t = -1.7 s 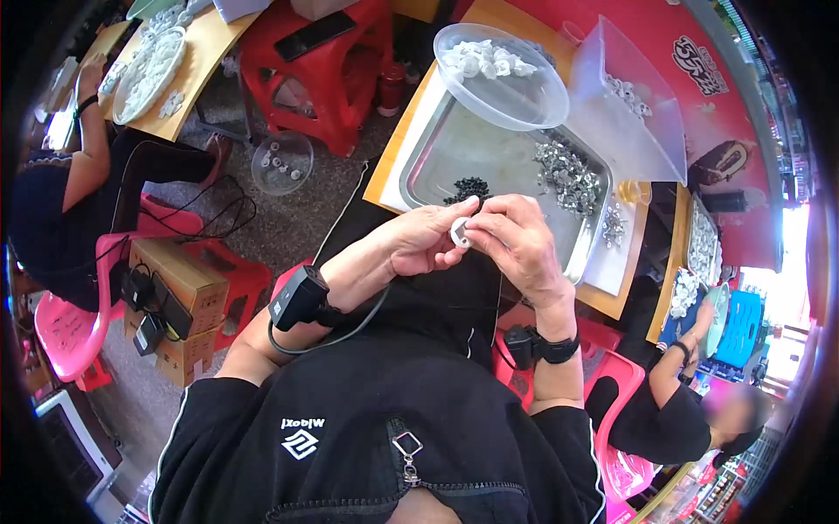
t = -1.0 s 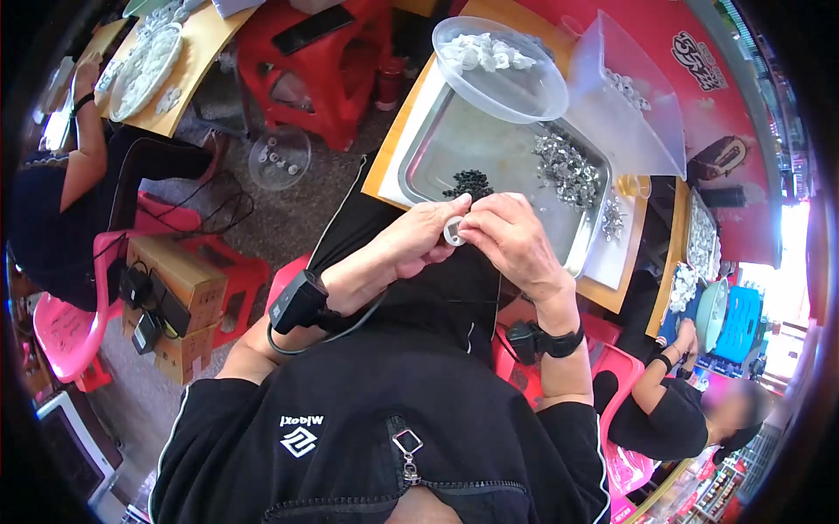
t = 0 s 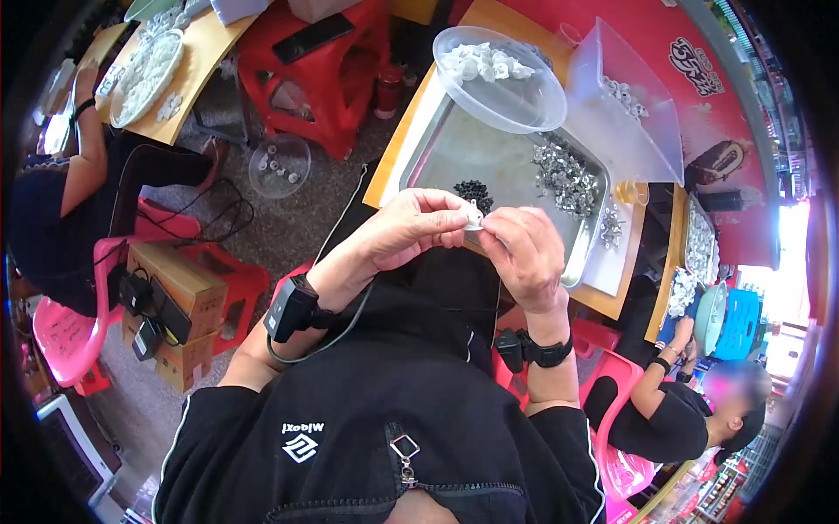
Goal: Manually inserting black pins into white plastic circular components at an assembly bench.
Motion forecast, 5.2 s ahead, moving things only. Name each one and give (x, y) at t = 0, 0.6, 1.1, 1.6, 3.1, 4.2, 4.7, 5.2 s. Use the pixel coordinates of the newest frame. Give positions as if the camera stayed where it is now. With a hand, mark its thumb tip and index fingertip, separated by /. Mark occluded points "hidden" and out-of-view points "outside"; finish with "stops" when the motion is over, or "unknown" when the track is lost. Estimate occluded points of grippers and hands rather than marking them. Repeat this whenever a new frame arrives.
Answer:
white plastic circular component: (473, 219) (521, 186) hidden hidden hidden hidden hidden hidden
white plastic circular component: hidden hidden hidden (517, 81) (471, 208) (490, 216) (490, 214) (488, 230)
left hand: (459, 211)/(470, 213) (449, 202)/(468, 209) (441, 202)/(461, 211) (431, 194)/(448, 196) (460, 190)/(474, 196) (475, 200)/(482, 205) (476, 198)/(486, 204) (480, 202)/(491, 219)
right hand: (486, 227)/(491, 221) (536, 186)/(534, 186) (529, 87)/(529, 80) (527, 84)/(526, 82) (548, 219)/(554, 207) (499, 228)/(504, 184) (501, 229)/(508, 207) (499, 235)/(501, 221)

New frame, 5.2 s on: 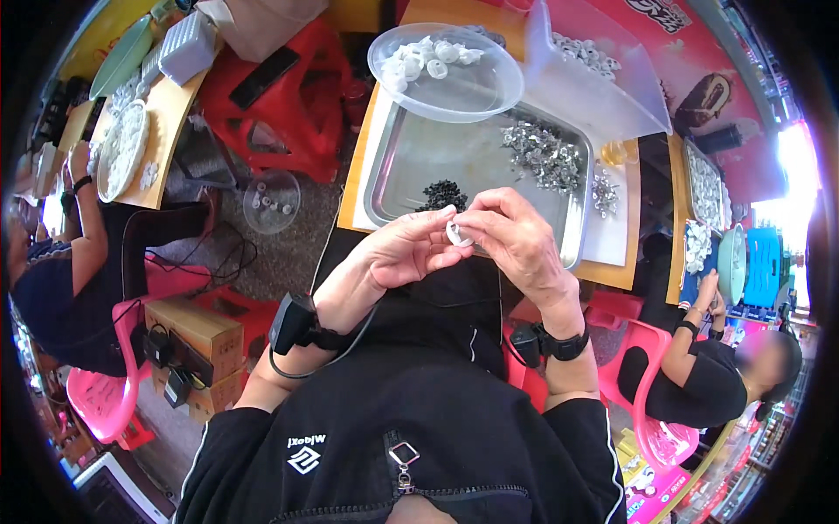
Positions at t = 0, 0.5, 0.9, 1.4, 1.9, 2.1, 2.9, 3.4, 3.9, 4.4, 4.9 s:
white plastic circular component: (459, 232) (457, 236) (458, 228) (454, 220) (456, 224) (453, 227) (456, 240) (459, 262) (454, 263) (454, 250) (417, 209)
left hand: (445, 204)/(462, 218) (443, 211)/(462, 220) (439, 210)/(455, 212) (436, 206)/(450, 206) (437, 212)/(451, 210) (436, 210)/(450, 215) (439, 222)/(450, 230) (445, 237)/(459, 250) (445, 243)/(460, 250) (437, 230)/(451, 237) (390, 192)/(413, 198)
right hand: (471, 234)/(467, 221) (465, 239)/(465, 221) (465, 242)/(468, 230) (467, 230)/(471, 222) (464, 233)/(467, 227) (460, 240)/(464, 230) (460, 250)/(460, 242) (458, 264)/(462, 251) (460, 269)/(462, 257) (463, 265)/(462, 247) (473, 196)/(470, 189)

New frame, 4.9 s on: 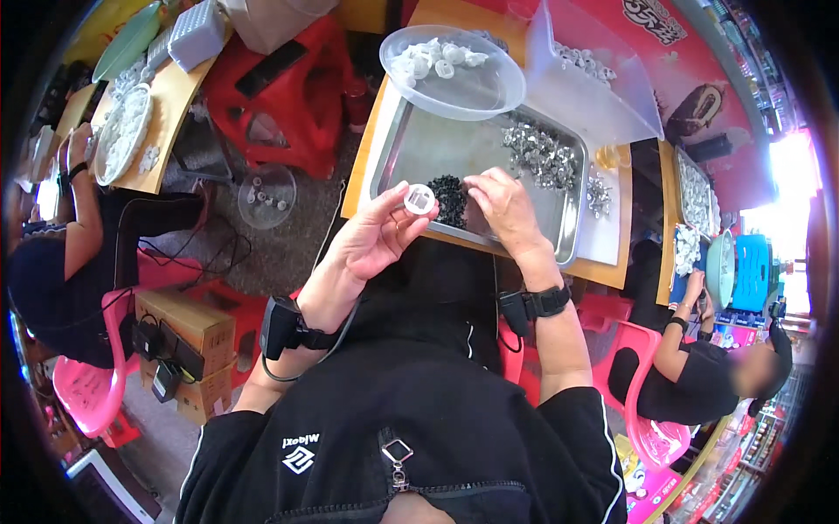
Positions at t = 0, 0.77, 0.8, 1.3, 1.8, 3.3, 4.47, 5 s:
white plastic circular component: (419, 200) (445, 216) (445, 216) (448, 215) (446, 222) (446, 257) hidden hidden
white plastic circular component: hidden hidden hidden hidden hidden hidden (449, 94) (405, 246)
small black pin: hidden (483, 203) (483, 202) (456, 210) (449, 213) hidden hidden hidden
left hand: (395, 183)/(416, 190) (427, 192)/(441, 201) (429, 193)/(442, 202) (434, 188)/(448, 204) (437, 195)/(445, 210) (448, 229)/(453, 250) (400, 186)/(412, 181) (397, 224)/(414, 228)
right hand: (473, 191)/(470, 185) (488, 200)/(483, 190) (488, 201)/(483, 190) (464, 214)/(465, 201) (461, 222)/(461, 208) (464, 248)/(468, 237) (451, 109)/(453, 81) (481, 214)/(482, 200)

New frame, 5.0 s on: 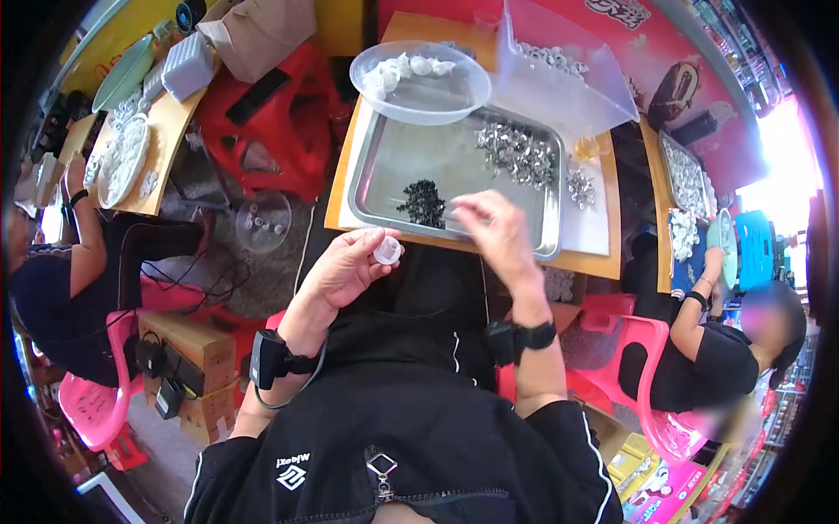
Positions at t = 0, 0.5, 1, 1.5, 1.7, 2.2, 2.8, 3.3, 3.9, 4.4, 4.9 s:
white plastic circular component: (387, 250) (412, 252) (417, 257) (418, 260) (416, 255) (414, 254) (412, 276) (409, 275) (400, 271) (391, 261) (391, 256)
small silver metal clip: hidden (487, 191) (481, 200) (427, 256) (422, 251) hidden hidden hidden hidden hidden hidden
left hand: (376, 229)/(395, 233) (398, 229)/(423, 236) (399, 237)/(425, 239) (397, 251)/(418, 242) (399, 249)/(413, 239) (396, 248)/(407, 243) (397, 249)/(415, 262) (395, 256)/(411, 264) (386, 252)/(407, 260) (374, 243)/(396, 252) (375, 239)/(396, 247)
right hand: (458, 214)/(459, 200) (489, 189)/(492, 191) (489, 203)/(478, 189) (438, 260)/(436, 251) (430, 257)/(430, 247) (427, 259)/(425, 251) (421, 286)/(419, 271) (415, 289)/(415, 275) (424, 208)/(422, 199) (424, 192)/(425, 186) (400, 181)/(398, 174)

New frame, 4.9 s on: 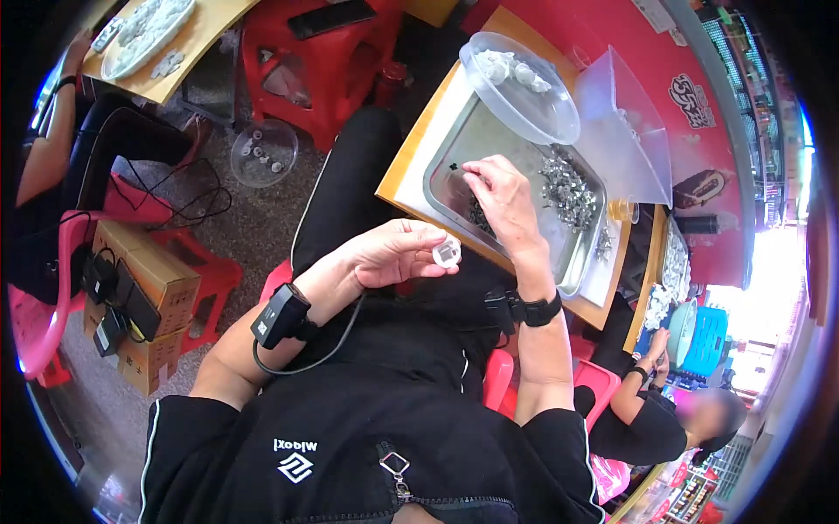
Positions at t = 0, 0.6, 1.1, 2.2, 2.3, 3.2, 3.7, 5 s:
small black pin: (454, 166) (496, 180) (501, 202) (514, 218) (515, 217) (455, 238) (448, 239) hidden
left hand: (438, 229)/(451, 242) (440, 225)/(453, 237) (440, 224)/(451, 237) (440, 222)/(452, 237) (441, 222)/(452, 237) (440, 212)/(447, 234) (444, 216)/(449, 239) (446, 221)/(453, 241)
right hand: (471, 176)/(469, 167) (504, 176)/(493, 174) (513, 203)/(502, 192) (523, 219)/(516, 211) (525, 219)/(517, 211) (462, 242)/(462, 237) (455, 247)/(457, 239) (458, 249)/(462, 243)

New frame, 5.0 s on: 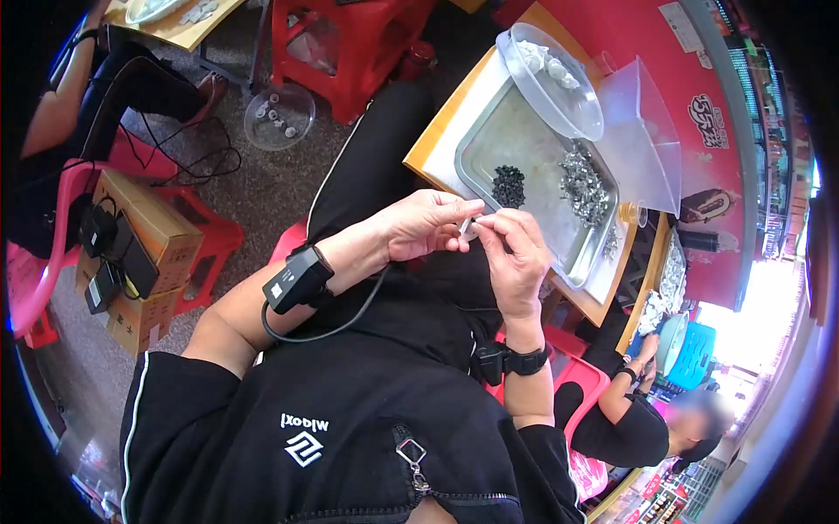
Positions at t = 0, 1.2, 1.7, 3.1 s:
white plastic circular component: (469, 228) (463, 242) (461, 256) hidden
round clear plastic bowl of white components: (549, 83) (549, 83) (549, 83) (563, 99)
left hand: (473, 197)/(477, 217) (469, 212)/(469, 233) (482, 243)/(471, 251) (435, 161)/(456, 183)
right hand: (481, 225)/(487, 219) (475, 241)/(476, 232) (479, 254)/(485, 240) (536, 149)/(533, 137)

